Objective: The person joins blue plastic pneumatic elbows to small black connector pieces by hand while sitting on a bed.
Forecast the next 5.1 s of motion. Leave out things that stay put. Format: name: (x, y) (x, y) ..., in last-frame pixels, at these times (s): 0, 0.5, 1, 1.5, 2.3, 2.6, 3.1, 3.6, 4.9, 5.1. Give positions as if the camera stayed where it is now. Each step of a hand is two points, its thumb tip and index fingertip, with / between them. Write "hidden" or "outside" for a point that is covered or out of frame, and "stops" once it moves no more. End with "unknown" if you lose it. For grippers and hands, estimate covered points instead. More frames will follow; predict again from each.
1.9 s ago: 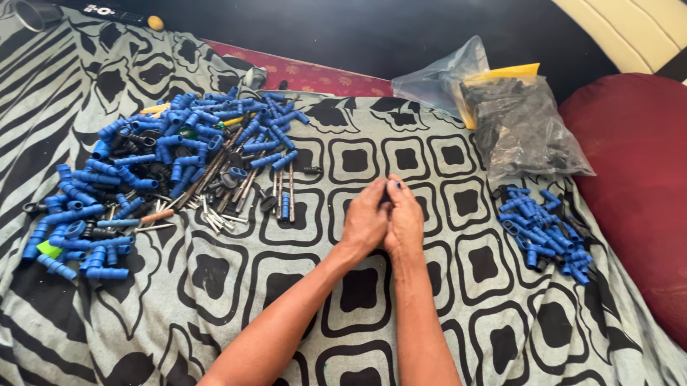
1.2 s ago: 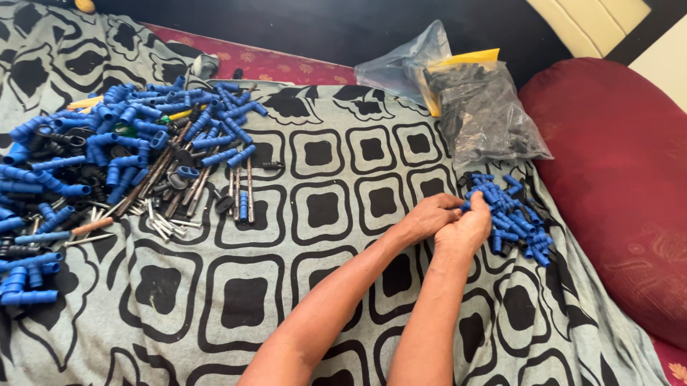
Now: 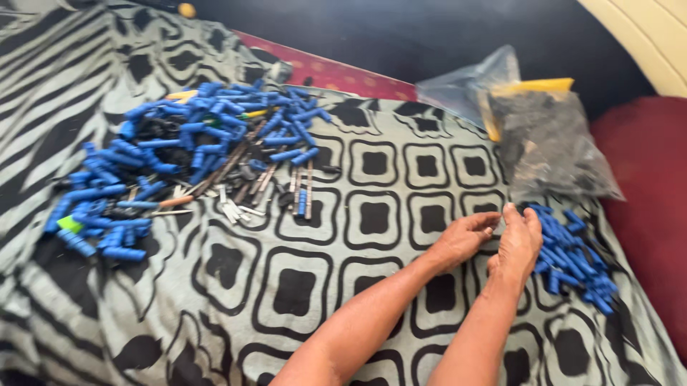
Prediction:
blue ribbed straight connector: (302, 202) (302, 202) (302, 202) hidden hidden hidden (322, 201) (317, 199) (352, 208) (376, 216)
left hand: (493, 230)/(502, 215) (386, 198)/(390, 183) (334, 205)/(336, 199) (319, 203)/(324, 200) (309, 201)/(306, 195) (309, 199)/(309, 198) (310, 203)/(313, 197) (303, 195)/(307, 194) (349, 209)/(351, 206) (376, 222)/(380, 216)
right hand: (509, 206)/(528, 209) (390, 192)/(386, 179) (337, 199)/(329, 190) (312, 210)/(314, 190) (292, 213)/(300, 201) (303, 207)/(307, 199) (319, 192)/(315, 211) (313, 200)/(313, 196) (355, 206)/(354, 202) (385, 215)/(384, 211)

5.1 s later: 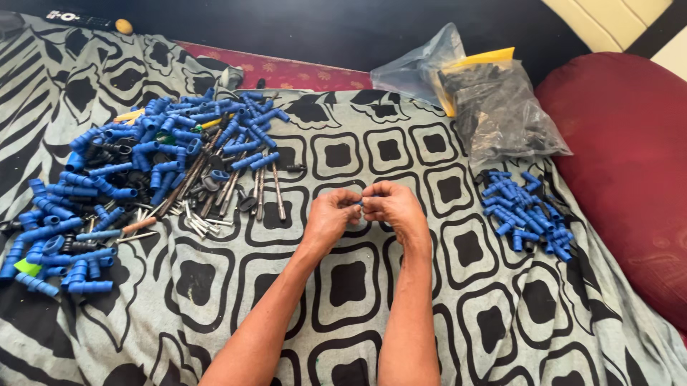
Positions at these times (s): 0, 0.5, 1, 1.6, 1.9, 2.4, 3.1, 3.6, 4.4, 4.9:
blue ribbed straight connector: (359, 202) (427, 203) (492, 204) (482, 214) stops
small black connector piece: (294, 168) (294, 168) (294, 168) (294, 168) (294, 168) hidden hidden (329, 185) (336, 182) (339, 186)
left hand: (358, 206)/(361, 200) (456, 209)/(461, 206) (475, 218)/(486, 192) (408, 202)/(416, 189) (347, 178)/(349, 171) (321, 180)/(314, 170) (323, 194)/(320, 170) (333, 186)/(331, 184) (332, 179)/(332, 176) (340, 183)/(337, 178)
right hand: (366, 198)/(365, 195) (465, 202)/(464, 198) (480, 195)/(498, 195) (419, 181)/(431, 174) (344, 173)/(346, 162) (326, 178)/(328, 169) (328, 192)/(325, 187) (339, 183)/(334, 183) (340, 177)/(335, 187) (345, 180)/(340, 179)

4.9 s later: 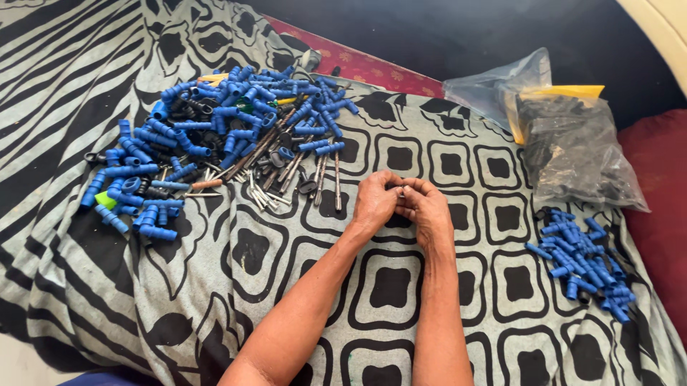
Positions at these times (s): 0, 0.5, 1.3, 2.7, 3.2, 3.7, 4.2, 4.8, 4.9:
small black connector piece: (398, 190) (404, 189) (478, 225) hidden hidden hidden hidden hidden hidden
long metal drill bit: (338, 182) (338, 182) (338, 182) (338, 182) (326, 156) (327, 161) (349, 206) (411, 182) (422, 182)
left hand: (401, 187)/(399, 181) (412, 192)/(408, 183) (485, 233)/(490, 221) (439, 208)/(442, 205) (341, 181)/(340, 172) (342, 185)/(336, 182) (337, 182)/(338, 182) (410, 223)/(422, 209) (415, 227)/(431, 206)
right hand: (408, 185)/(402, 183) (419, 188)/(416, 187) (498, 215)/(490, 216) (442, 192)/(438, 189) (339, 195)/(342, 186) (331, 203)/(341, 195) (351, 212)/(355, 210) (424, 216)/(421, 217) (431, 215)/(428, 216)

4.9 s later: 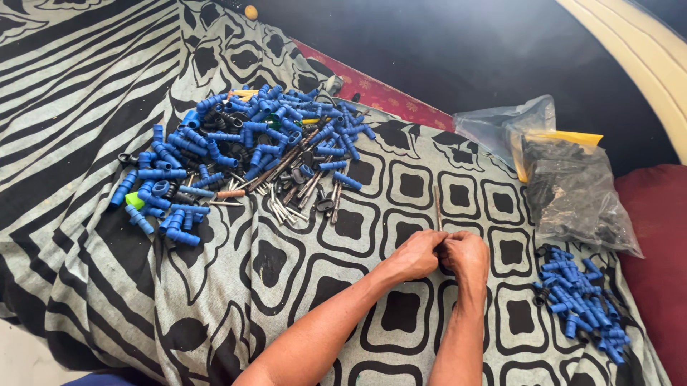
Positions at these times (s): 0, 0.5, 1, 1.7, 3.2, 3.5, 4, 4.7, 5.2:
long metal drill bit: (438, 210) (479, 209) (490, 205) (494, 198) (490, 191) stops
long metal drill bit: (337, 203) (337, 203) (337, 203) (337, 203) (337, 203) (351, 210) (374, 222) (368, 179) (401, 187)
long thin metal drill bit: (333, 192) (333, 192) (333, 192) (333, 192) (333, 192) (337, 189) (345, 185) (357, 179) (378, 194)
blue ribbed straight connector: (347, 180) (347, 180) (347, 180) (347, 180) (347, 180) (360, 187) (378, 198) (392, 185) (392, 185)
left hand: (431, 254)/(447, 235) (472, 239)/(479, 231) (484, 246)/(499, 227) (471, 244)/(492, 219) (408, 213)/(410, 206) (353, 191)/(348, 185) (364, 193)/(366, 174) (377, 202)/(374, 198) (403, 205)/(401, 188)
right hand: (445, 243)/(441, 244) (479, 234)/(483, 233) (493, 227)/(497, 228) (506, 228)/(515, 221) (416, 211)/(412, 203) (385, 212)/(378, 204) (382, 216)/(380, 212) (378, 222)/(386, 220) (399, 216)/(401, 213)

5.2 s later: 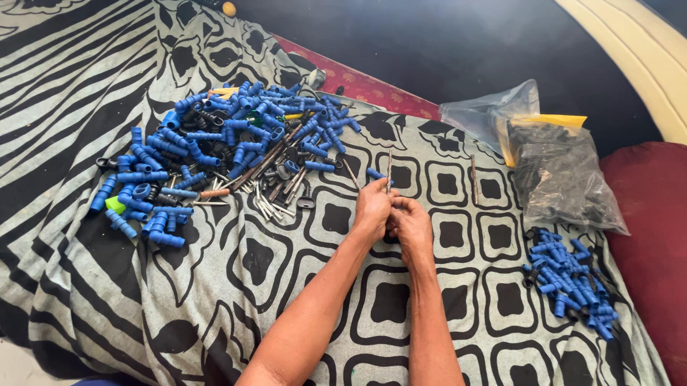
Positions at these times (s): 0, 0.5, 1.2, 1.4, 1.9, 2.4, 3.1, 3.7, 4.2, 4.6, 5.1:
long metal drill bit: (389, 177) (435, 183) (469, 178) (470, 182) (476, 179) (478, 178) (478, 177) (470, 181) stops
long thin metal drill bit: (352, 177) (352, 177) (352, 177) (352, 177) (352, 177) (352, 177) (352, 177) (352, 177) (347, 175) (348, 170) (396, 174)
left hand: (392, 195)/(390, 178) (435, 210)/(441, 200) (464, 203)/(466, 188) (462, 209)/(470, 190) (466, 211)/(473, 190) (467, 212)/(473, 191) (453, 209)/(463, 191) (394, 200)/(396, 183) (381, 195)/(381, 189) (377, 190)/(377, 184) (398, 195)/(397, 186)
right hand: (388, 206)/(390, 203) (435, 207)/(438, 203) (466, 203)/(472, 203) (471, 202)/(474, 203) (479, 196)/(484, 197) (480, 197)/(485, 199) (467, 199)/(470, 200) (395, 201)/(397, 198) (373, 210)/(376, 205) (372, 209)/(374, 208) (396, 196)/(396, 200)

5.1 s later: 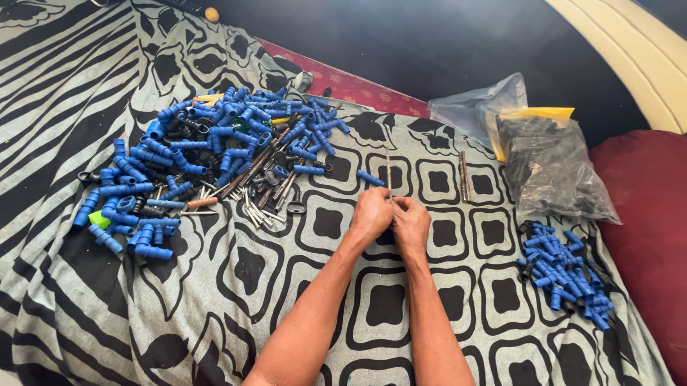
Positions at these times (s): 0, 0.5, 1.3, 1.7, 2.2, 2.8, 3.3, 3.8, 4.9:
long thin metal drill bit: (389, 178) (407, 186) (403, 186) (413, 186) (431, 182) (459, 185) (464, 179) (459, 178) (446, 181)
left hand: (391, 199)/(390, 189) (404, 210)/(404, 191) (404, 213)/(406, 194) (412, 224)/(421, 202) (427, 218)/(438, 193) (443, 219)/(454, 203) (449, 219)/(465, 200) (446, 220)/(465, 198) (364, 187)/(367, 171)
right hand: (390, 200)/(389, 203) (409, 205)/(415, 203) (408, 210)/(415, 209) (419, 207)/(422, 208) (432, 207)/(435, 208) (455, 206)/(460, 209) (471, 205)/(472, 204) (465, 202)/(476, 200) (369, 197)/(375, 175)

